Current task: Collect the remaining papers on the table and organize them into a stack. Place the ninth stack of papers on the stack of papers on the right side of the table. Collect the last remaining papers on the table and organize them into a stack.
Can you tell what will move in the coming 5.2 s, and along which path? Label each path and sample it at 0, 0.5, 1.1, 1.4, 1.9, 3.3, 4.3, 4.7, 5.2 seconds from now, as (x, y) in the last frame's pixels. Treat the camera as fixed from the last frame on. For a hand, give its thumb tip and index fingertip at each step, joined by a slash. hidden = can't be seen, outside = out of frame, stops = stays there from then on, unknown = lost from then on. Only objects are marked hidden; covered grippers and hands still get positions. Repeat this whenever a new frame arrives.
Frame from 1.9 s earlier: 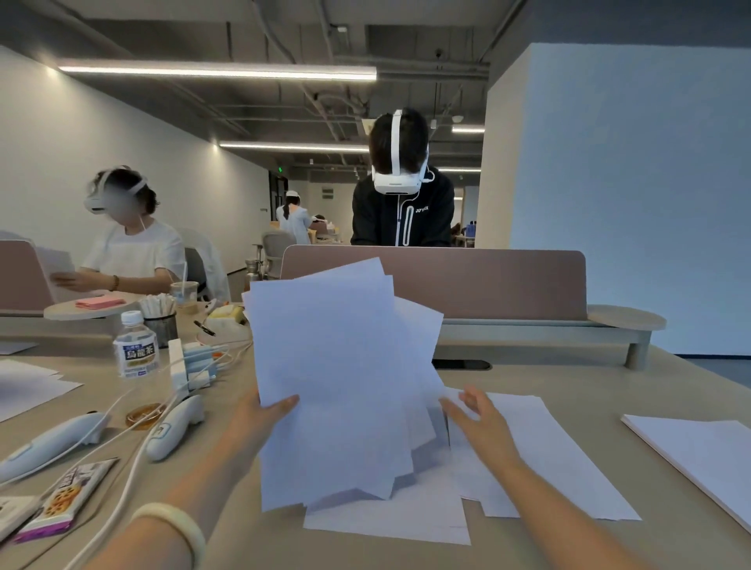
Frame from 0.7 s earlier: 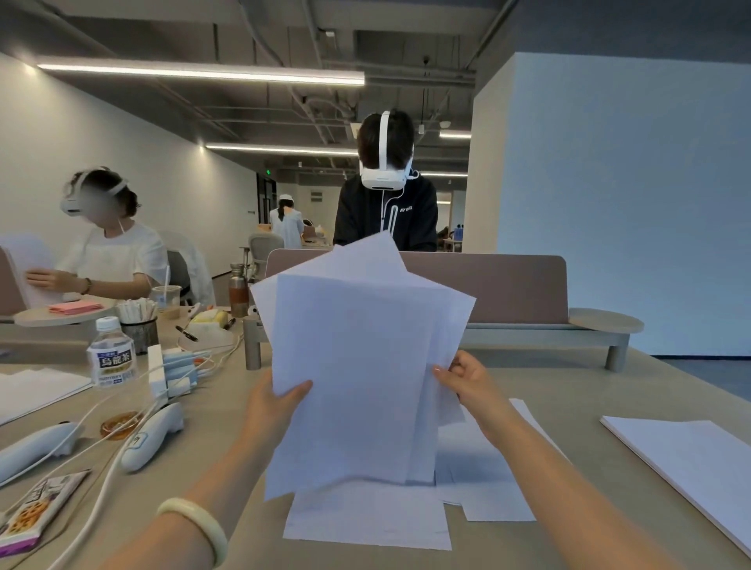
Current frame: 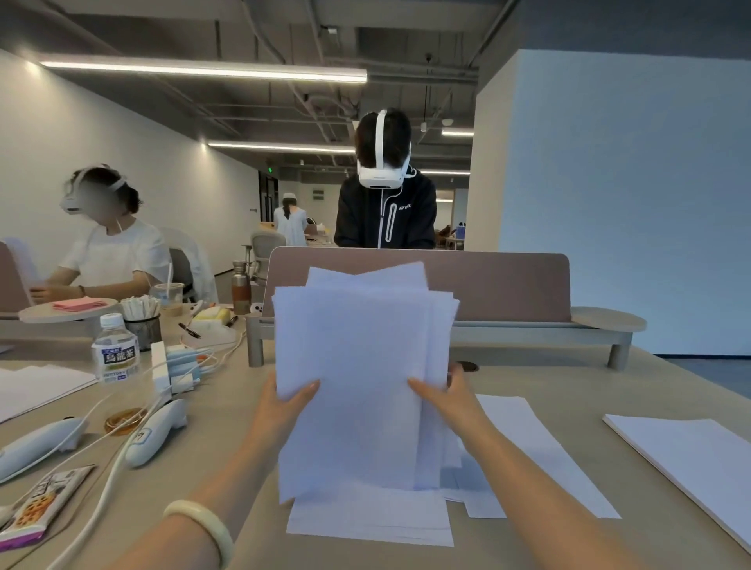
bunch of white paper sheets: (360, 388) (365, 373) (366, 383) (364, 384) (363, 379) (750, 472) outside hidden hidden
left hand: (320, 379)/(309, 362) (323, 382)/(316, 366) (314, 399)/(307, 385) (315, 402)/(310, 386) (312, 440)/(312, 414) (704, 496)/(689, 465) outside/(705, 486) outside/(680, 457) (498, 428)/(465, 395)
right hand: (410, 377)/(434, 364) (404, 389)/(419, 374) (413, 399)/(422, 380) (408, 402)/(423, 383) (414, 453)/(413, 434) outside outside outside (584, 449)/(601, 428)

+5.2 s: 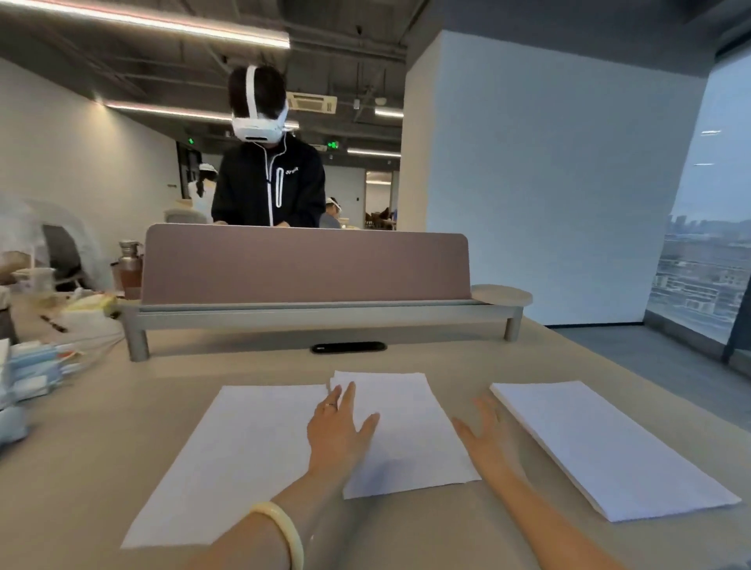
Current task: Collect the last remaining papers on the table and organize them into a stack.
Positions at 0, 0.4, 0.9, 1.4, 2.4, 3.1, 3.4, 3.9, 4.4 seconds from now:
loose white paper sheets: (235, 458) (279, 456) (270, 448) (270, 449) (191, 411) (306, 463) (308, 461) (294, 468) (275, 372)
loose white paper sheets: (402, 431) (375, 429) (333, 426) (313, 430) (328, 425) hidden hidden hidden hidden
left hand: (375, 407)/(348, 376) (198, 477)/(150, 441) (179, 474)/(159, 454) (189, 452)/(158, 448) (75, 453)/(71, 434) (215, 464)/(207, 447) (233, 449)/(209, 438) (202, 473)/(207, 452) (162, 396)/(163, 375)
right hand: (455, 419)/(474, 397) (390, 440)/(438, 419) (331, 458)/(379, 411) (296, 483)/(312, 446) (357, 454)/(374, 429) (342, 455)/(352, 434) (314, 453)/(336, 425) (299, 452)/(317, 427) (285, 369)/(299, 351)

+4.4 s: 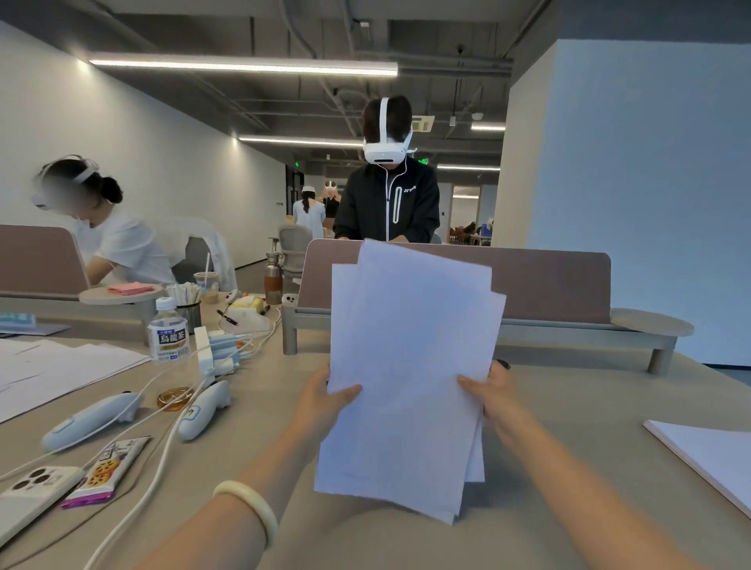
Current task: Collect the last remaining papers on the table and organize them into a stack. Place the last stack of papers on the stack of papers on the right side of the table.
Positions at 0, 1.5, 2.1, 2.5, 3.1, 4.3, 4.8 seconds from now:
loose white paper sheets: (408, 378) (399, 356) (418, 364) (498, 378) outside hidden hidden
thick stack of white paper: (710, 458) (710, 458) (710, 458) (710, 458) (710, 458) outside outside
left hand: (360, 386)/(361, 369) (347, 415)/(349, 406) (361, 444)/(367, 424) (446, 445)/(457, 425) outside/(721, 460) outside outside
right hand: (455, 376)/(461, 361) (441, 424)/(438, 413) (466, 448)/(458, 439) (577, 452)/(566, 441) outside outside outside

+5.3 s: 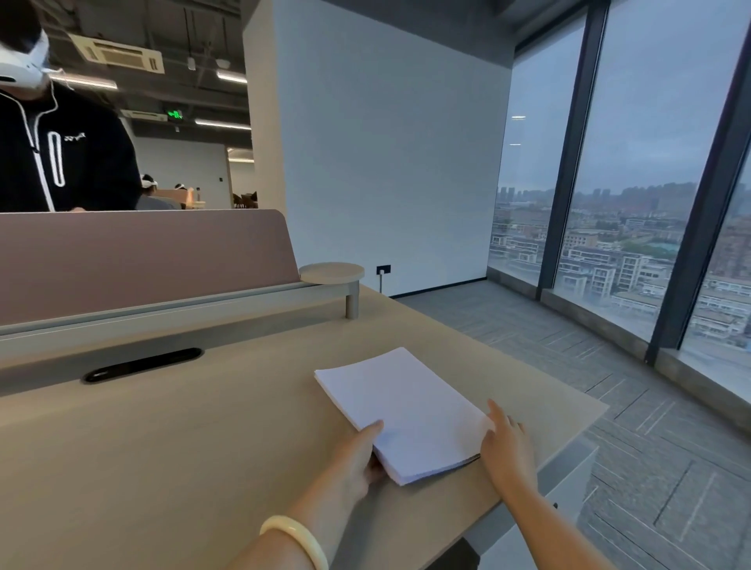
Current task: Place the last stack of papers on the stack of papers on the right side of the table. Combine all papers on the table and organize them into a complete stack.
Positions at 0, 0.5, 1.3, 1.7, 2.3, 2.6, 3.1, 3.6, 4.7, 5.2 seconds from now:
thick stack of white paper: (405, 411) (343, 431) outside outside outside outside outside outside outside outside
left hand: (385, 423)/(386, 422) (309, 456)/(312, 435) outside outside outside outside outside outside outside outside
right hand: (499, 430)/(496, 396) (437, 440)/(446, 417) outside/(18, 454) outside outside outside outside outside outside outside/(8, 454)

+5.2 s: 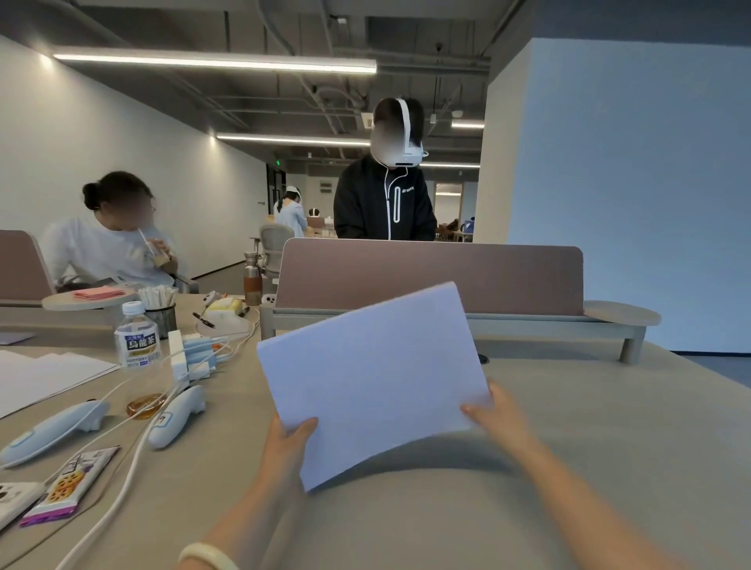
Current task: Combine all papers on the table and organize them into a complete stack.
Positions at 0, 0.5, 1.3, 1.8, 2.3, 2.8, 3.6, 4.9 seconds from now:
thick stack of white paper: (373, 382) (371, 383) (368, 363) (377, 373) (380, 375) (370, 400) (374, 399) (371, 384)
left hand: (320, 419)/(319, 398) (339, 390)/(322, 366) (336, 370)/(326, 350) (339, 400)/(332, 373) (338, 410)/(332, 384) (306, 382)/(266, 351) (308, 388)/(301, 376) (331, 374)/(321, 355)
right hand: (465, 410)/(465, 393) (422, 312)/(412, 304) (414, 357)/(419, 355) (414, 387)/(418, 375) (419, 438)/(419, 418) (438, 358)/(439, 354) (434, 404)/(440, 396) (401, 313)/(407, 297)

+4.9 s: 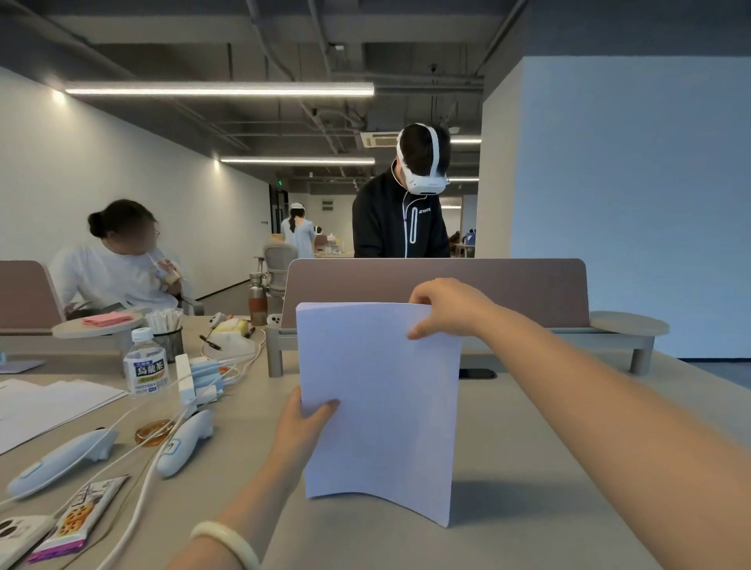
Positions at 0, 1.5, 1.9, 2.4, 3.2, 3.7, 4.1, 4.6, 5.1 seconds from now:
thick stack of white paper: (379, 405) (377, 387) (385, 438) (386, 440) (391, 415) (386, 415) (390, 390) (376, 398) (379, 396)
left hand: (338, 396)/(328, 378) (339, 419)/(323, 404) (316, 409)/(301, 384) (317, 417)/(308, 410) (315, 406)/(304, 402) (320, 415)/(311, 406) (330, 399)/(297, 367) (332, 398)/(329, 382) (332, 401)/(323, 396)
right hand: (406, 333)/(412, 317) (435, 415)/(437, 403) (432, 383)/(433, 382) (471, 403)/(477, 377) (466, 387)/(473, 389) (471, 423)/(474, 409) (424, 323)/(419, 316) (428, 342)/(441, 314) (423, 397)/(431, 389)

